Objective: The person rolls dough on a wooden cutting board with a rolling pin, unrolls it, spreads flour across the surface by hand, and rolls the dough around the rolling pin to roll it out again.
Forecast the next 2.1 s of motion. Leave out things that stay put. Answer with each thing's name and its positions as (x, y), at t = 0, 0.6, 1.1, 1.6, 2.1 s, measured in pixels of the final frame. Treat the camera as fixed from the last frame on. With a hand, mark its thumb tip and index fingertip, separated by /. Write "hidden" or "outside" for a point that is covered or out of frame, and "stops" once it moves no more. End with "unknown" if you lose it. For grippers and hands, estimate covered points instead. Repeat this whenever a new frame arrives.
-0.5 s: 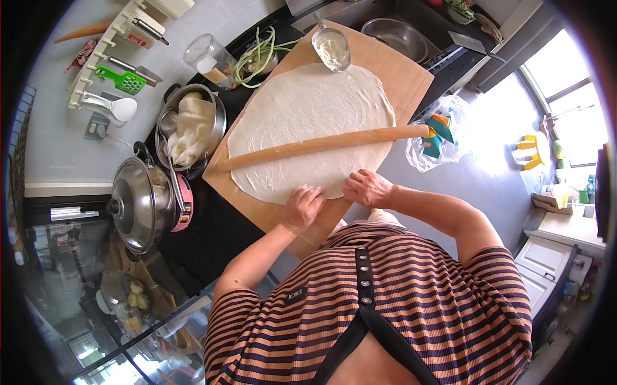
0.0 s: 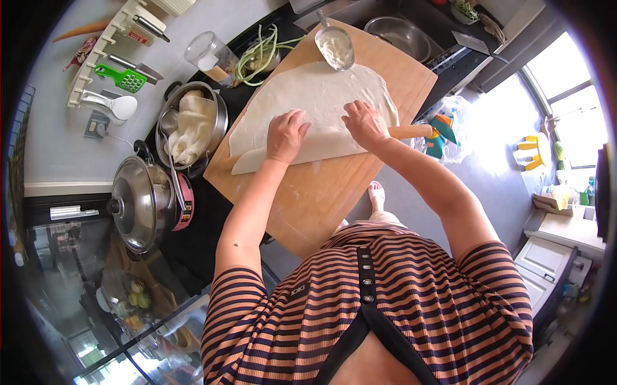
long wooden rolling pin: (325, 143) (324, 155) (333, 182) (333, 157) (328, 137)
flat sheet of dough: (316, 111) (312, 115) (315, 132) (314, 124) (315, 113)
left hand: (306, 126)/(303, 114) (310, 167)/(304, 146) (320, 197)/(317, 178) (301, 144)/(293, 135) (289, 154)/(275, 144)
right hand: (343, 119)/(347, 113) (339, 161)/(335, 144) (351, 186)/(345, 173) (333, 144)/(337, 126) (355, 140)/(354, 120)

